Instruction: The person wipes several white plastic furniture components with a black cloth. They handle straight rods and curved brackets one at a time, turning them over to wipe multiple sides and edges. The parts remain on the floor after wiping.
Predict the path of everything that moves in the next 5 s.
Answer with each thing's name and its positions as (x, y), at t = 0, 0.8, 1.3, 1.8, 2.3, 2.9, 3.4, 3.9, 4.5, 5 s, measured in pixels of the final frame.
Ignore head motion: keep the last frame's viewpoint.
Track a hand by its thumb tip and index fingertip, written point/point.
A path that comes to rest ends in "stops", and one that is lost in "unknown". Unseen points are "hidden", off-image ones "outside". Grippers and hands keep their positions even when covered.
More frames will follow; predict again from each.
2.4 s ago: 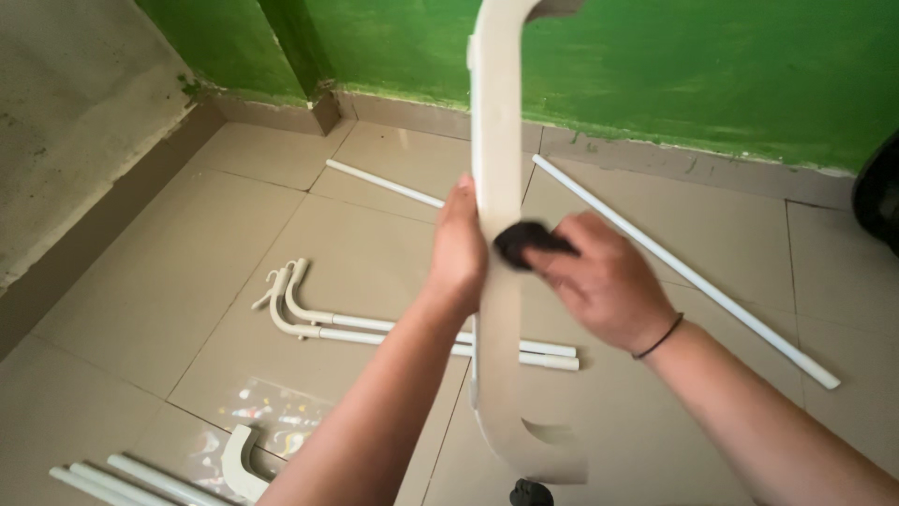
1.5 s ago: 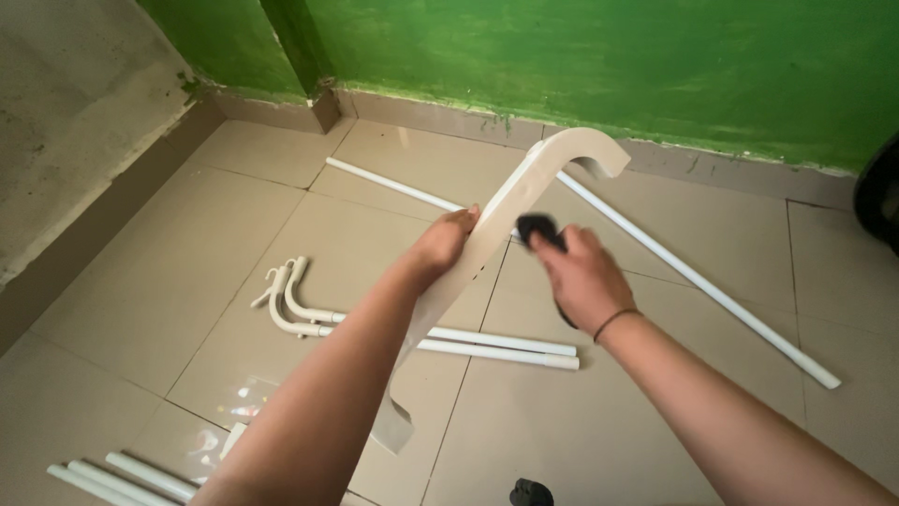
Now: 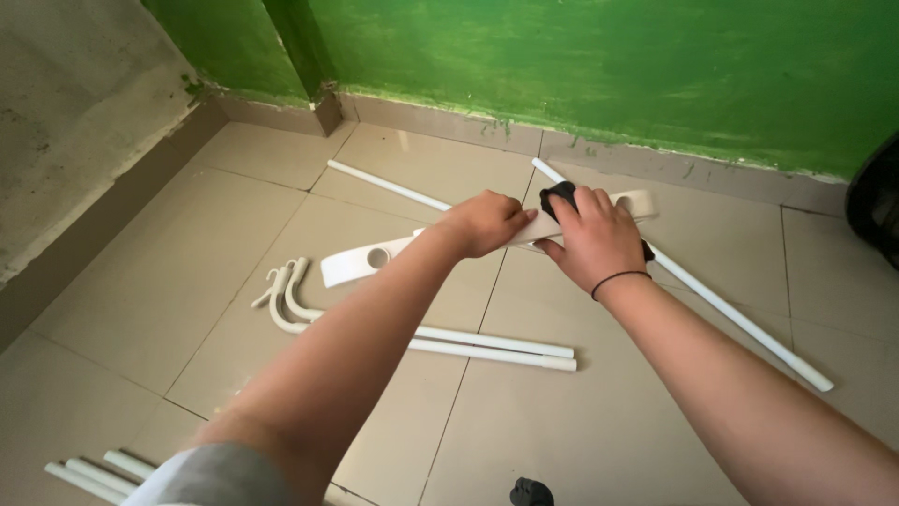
white curved plastic base bracket: (485, 236) (427, 221) (422, 217) (389, 227) (413, 249) (430, 267) (426, 279) (425, 284) (448, 289) (421, 302)
black cloth: (565, 204) (469, 221) (465, 208) (511, 224) (448, 214) (512, 261) (550, 263) (583, 283) (573, 245) (580, 246)
left hand: (532, 216)/(511, 230) (417, 245)/(416, 223) (413, 244)/(412, 215) (376, 257)/(377, 233) (401, 279)/(403, 251) (422, 290)/(413, 276) (410, 315)/(412, 286) (420, 327)/(411, 297) (462, 284)/(450, 317) (421, 283)/(432, 340)
right hand: (542, 248)/(551, 208) (490, 238)/(456, 223) (472, 245)/(452, 210) (449, 247)/(432, 200) (427, 261)/(434, 205) (438, 262)/(438, 236) (535, 223)/(544, 228) (619, 201)/(605, 204) (620, 204)/(595, 194) (580, 192)/(584, 187)

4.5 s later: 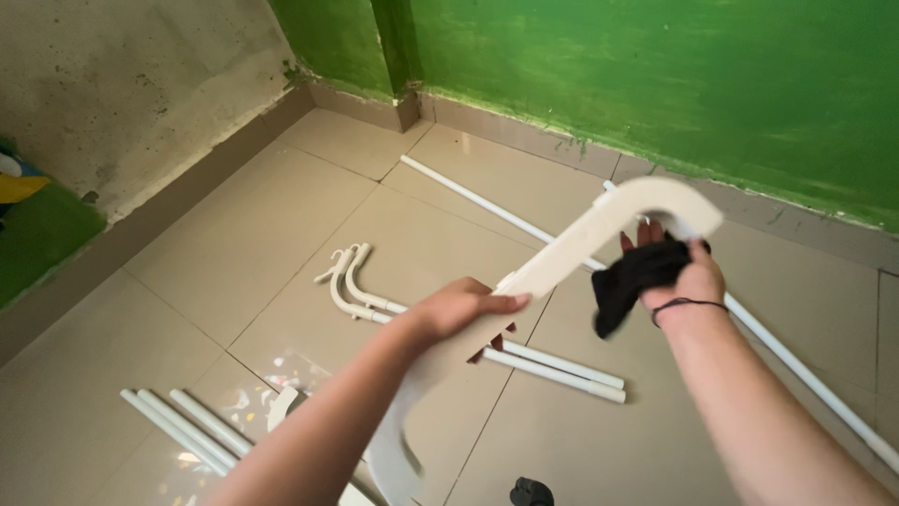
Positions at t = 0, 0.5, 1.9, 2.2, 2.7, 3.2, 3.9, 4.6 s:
white curved plastic base bracket: (508, 302) (480, 311) (439, 300) (445, 316) (473, 305) (515, 194) (470, 179) (472, 224)
black cloth: (635, 277) (647, 280) (631, 233) (627, 263) (602, 285) (556, 256) (649, 246) (555, 218)
left hand: (525, 300)/(505, 331) (482, 292)/(484, 350) (416, 287)/(431, 353) (430, 309)/(436, 367) (486, 257)/(496, 297) (500, 169)/(518, 175) (468, 180)/(463, 165) (484, 215)/(471, 209)
right hand: (694, 242)/(667, 229) (657, 225)/(661, 221) (615, 191)/(645, 162) (583, 218)/(605, 198) (580, 234)/(586, 231) (524, 267)/(534, 270) (620, 247)/(628, 225) (550, 185)/(549, 164)

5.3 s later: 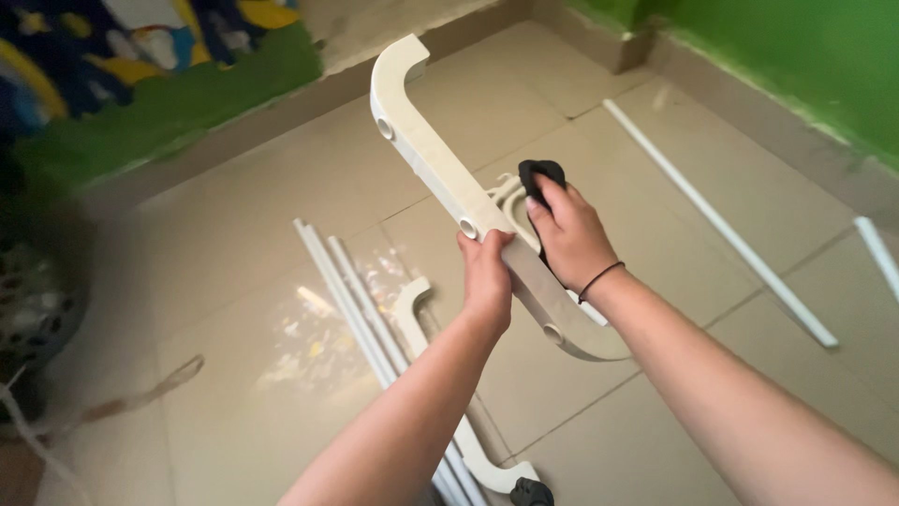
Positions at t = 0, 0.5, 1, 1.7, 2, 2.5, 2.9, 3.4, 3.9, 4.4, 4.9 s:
white curved plastic base bracket: (485, 225) (396, 279) (434, 343) (438, 391) (443, 408) (421, 429) stops
black cloth: (542, 197) (459, 329) (474, 353) (489, 401) (512, 405) (529, 389) (694, 396) (707, 419) (690, 447) (696, 461) outside
white rod with curved hooked end: (576, 299) (576, 299) (576, 299) (576, 299) (576, 299) (576, 299) (576, 299) (576, 299) (576, 299) (576, 299) (582, 331)
left hand: (502, 236)/(486, 229) (417, 281)/(408, 282) (445, 344)/(444, 356) (424, 385)/(428, 385) (419, 384)/(421, 383) (467, 363)/(460, 335) (587, 377)/(586, 342) (610, 374)/(607, 340) (586, 365)/(581, 340) (570, 366)/(565, 340) (569, 373)/(566, 351)
right hand: (531, 202)/(535, 177) (439, 334)/(446, 292) (465, 391)/(467, 352) (480, 417)/(485, 394) (486, 415)/(486, 395) (537, 362)/(539, 329) (693, 395)/(696, 365) (709, 411)/(705, 393) (688, 437)/(693, 418) (698, 448)/(701, 426) (691, 492)/(702, 482)

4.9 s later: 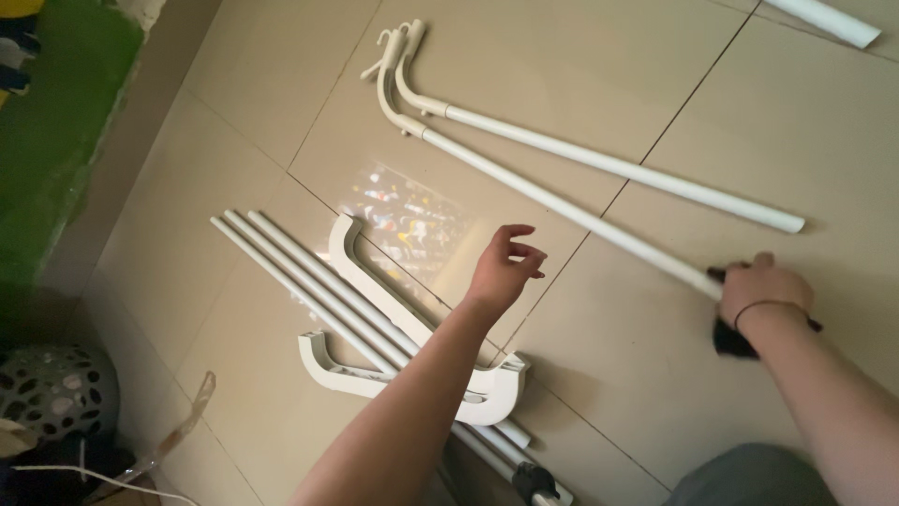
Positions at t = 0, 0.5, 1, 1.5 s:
black cloth: (733, 323) (713, 351) (766, 412) (842, 404)
white rod with curved hooked end: (541, 197) (513, 229) (444, 190) (408, 193)
left hand: (536, 259)/(529, 232) (545, 271)/(541, 265) (498, 219)/(508, 202) (528, 237)/(490, 188)
right hand: (725, 302)/(738, 283) (721, 350)/(701, 328) (780, 409)/(791, 367) (845, 401)/(856, 353)

